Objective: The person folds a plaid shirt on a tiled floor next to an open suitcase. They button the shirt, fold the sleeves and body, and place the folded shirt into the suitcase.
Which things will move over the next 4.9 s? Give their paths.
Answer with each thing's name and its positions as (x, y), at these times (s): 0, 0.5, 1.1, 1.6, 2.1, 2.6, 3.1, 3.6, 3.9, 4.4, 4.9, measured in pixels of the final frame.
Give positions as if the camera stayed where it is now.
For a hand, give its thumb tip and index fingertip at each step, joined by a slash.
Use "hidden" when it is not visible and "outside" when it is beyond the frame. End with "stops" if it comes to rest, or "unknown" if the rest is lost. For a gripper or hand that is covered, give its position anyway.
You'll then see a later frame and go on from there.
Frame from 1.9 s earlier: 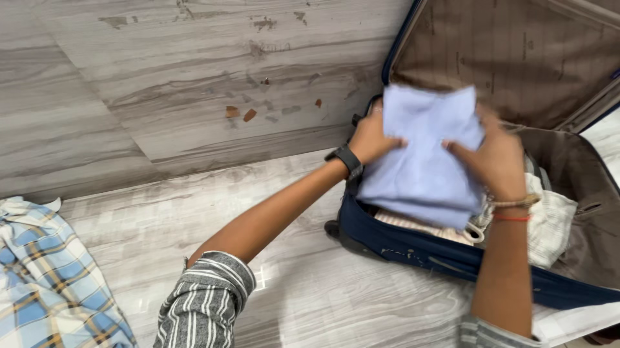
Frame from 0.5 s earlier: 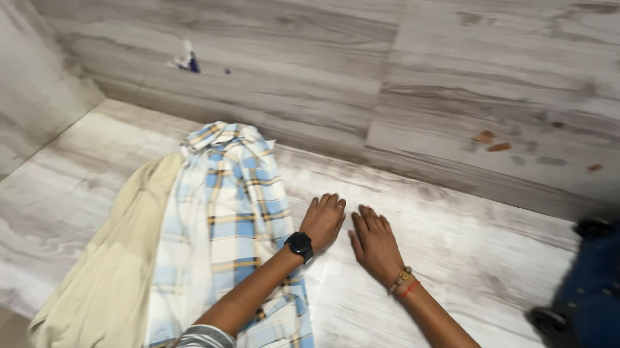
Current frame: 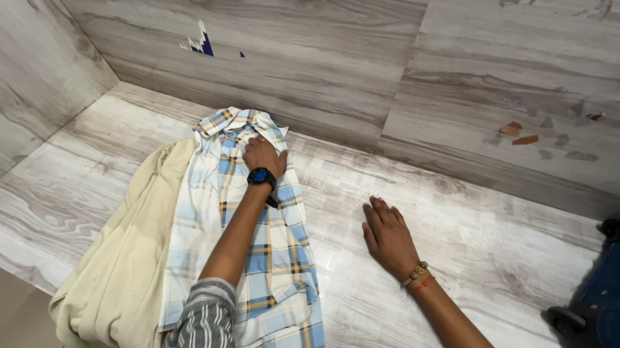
blue and white plaid shirt: (247, 237) (293, 234) (391, 277) (389, 260) (400, 264) (428, 277) hidden (463, 313) (440, 294) (435, 290) (432, 286)
left hand: (284, 153)/(259, 145) (437, 221)/(440, 214) (394, 208)/(402, 194) (415, 200)/(401, 198) (430, 180)/(440, 168) (468, 206)/(445, 206) outside (467, 171)/(466, 130) (428, 218)/(425, 210) (419, 207)/(417, 200) (411, 205)/(408, 204)
right hand: (365, 227)/(365, 207) (438, 207)/(416, 192) (522, 196)/(526, 187) (485, 198)/(496, 190) (461, 205)/(484, 179) (572, 200)/(576, 195) outside (530, 171)/(541, 159) (476, 220)/(473, 219) (447, 217)/(468, 218) (481, 219)/(484, 206)

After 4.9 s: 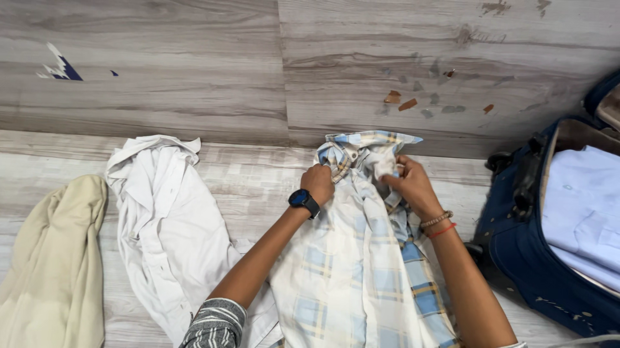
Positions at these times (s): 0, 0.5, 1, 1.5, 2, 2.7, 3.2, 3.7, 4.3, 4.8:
blue and white plaid shirt: (354, 251) (361, 253) (366, 246) (366, 243) (366, 244) (367, 246) (365, 247) (369, 246) (368, 250) (374, 240)
left hand: (329, 182)/(327, 181) (323, 181)/(324, 181) (357, 194)/(356, 201) (356, 196)/(356, 200) (358, 196)/(356, 198) (356, 196)/(356, 200) (350, 194)/(349, 208) (350, 193)/(347, 205) (351, 180)/(351, 194) (325, 105)/(336, 125)
right hand: (384, 180)/(385, 167) (398, 174)/(403, 174) (364, 199)/(366, 200) (365, 200)/(364, 197) (363, 200)/(365, 198) (365, 200)/(362, 198) (355, 205)/(358, 202) (359, 201)/(356, 199) (358, 208)/(363, 192) (436, 215)/(444, 193)

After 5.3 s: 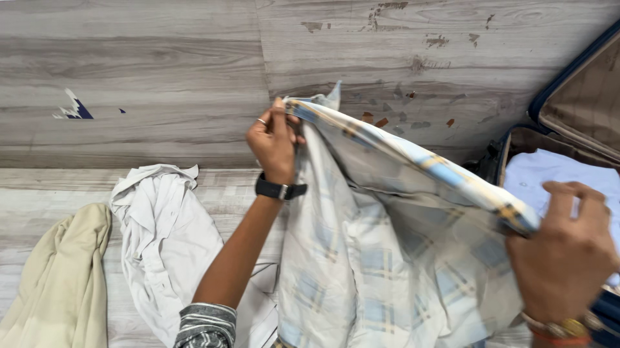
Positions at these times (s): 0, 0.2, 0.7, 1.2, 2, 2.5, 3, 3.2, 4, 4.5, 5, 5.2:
blue and white plaid shirt: (387, 237) (382, 233) (350, 254) (337, 245) (337, 236) (337, 244) (341, 239) stops
left hand: (280, 102)/(294, 110) (275, 98)/(289, 108) (303, 195)/(294, 183) (280, 217)/(277, 209) (302, 239)/(297, 232) (304, 316)/(304, 307) (327, 207)/(320, 207) (330, 212)/(321, 205) (328, 211)/(322, 218) stops
right hand: (519, 224)/(542, 200) (537, 265)/(541, 246) (399, 250)/(392, 232) (308, 208)/(308, 207) (314, 184)/(313, 193) (319, 215)/(326, 220) (342, 200)/(352, 190) (345, 196)/(358, 189) (350, 192)/(355, 192) (334, 214)/(339, 214) stops

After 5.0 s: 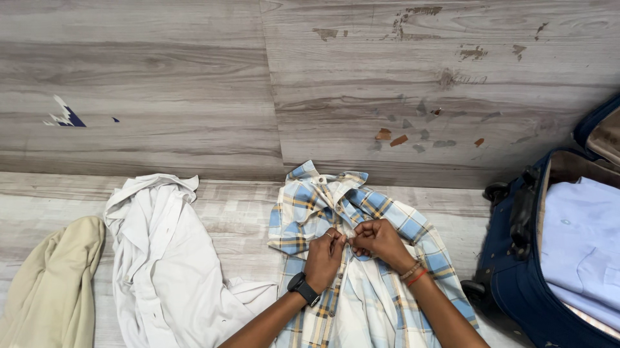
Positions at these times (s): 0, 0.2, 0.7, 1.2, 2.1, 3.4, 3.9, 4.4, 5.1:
left hand: (344, 235)/(341, 242) (344, 236)/(342, 243) (343, 238)/(343, 243) (342, 237)/(341, 242) (343, 241)/(345, 243) (345, 245)/(345, 258) (340, 241)/(345, 250) stops
right hand: (353, 240)/(354, 241) (351, 239)/(352, 239) (353, 238)/(353, 240) (351, 242)/(351, 241) (355, 242)/(353, 241) (352, 263)/(351, 254) (347, 256)/(351, 253) (348, 258)/(353, 256) (348, 251)/(352, 242)

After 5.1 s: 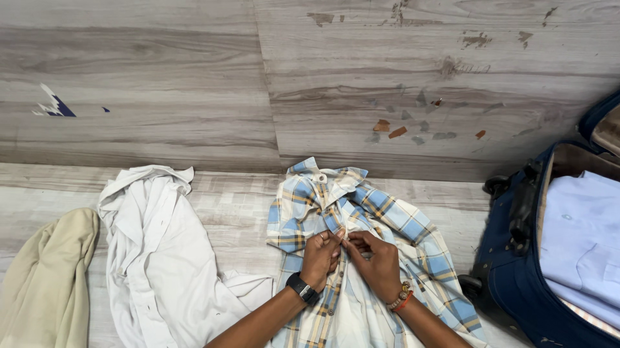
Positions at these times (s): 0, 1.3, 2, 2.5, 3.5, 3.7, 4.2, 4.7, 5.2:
right hand: (346, 245)/(350, 236) (355, 240)/(351, 237) (361, 236)/(359, 239) (354, 242)/(353, 240) (355, 243)/(354, 239) (354, 241)/(353, 238) (362, 238)/(355, 241) (351, 246)/(353, 240) (346, 249)/(349, 244)

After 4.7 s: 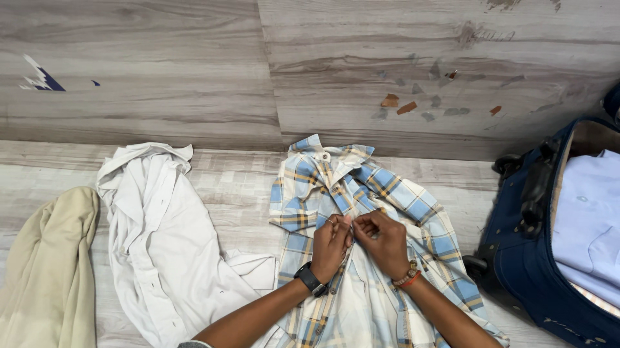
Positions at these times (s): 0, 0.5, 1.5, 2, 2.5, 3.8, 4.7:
left hand: (347, 220)/(349, 232) (343, 218)/(346, 228) (348, 217)/(350, 230) (343, 210)/(343, 221) (340, 182)/(337, 184) (346, 222)/(343, 226) (357, 232)/(355, 239)
right hand: (355, 226)/(357, 220) (350, 229)/(353, 224) (356, 222)/(353, 224) (358, 246)/(366, 236) (365, 236)/(366, 220) (369, 243)/(379, 231) (364, 241)/(369, 237)

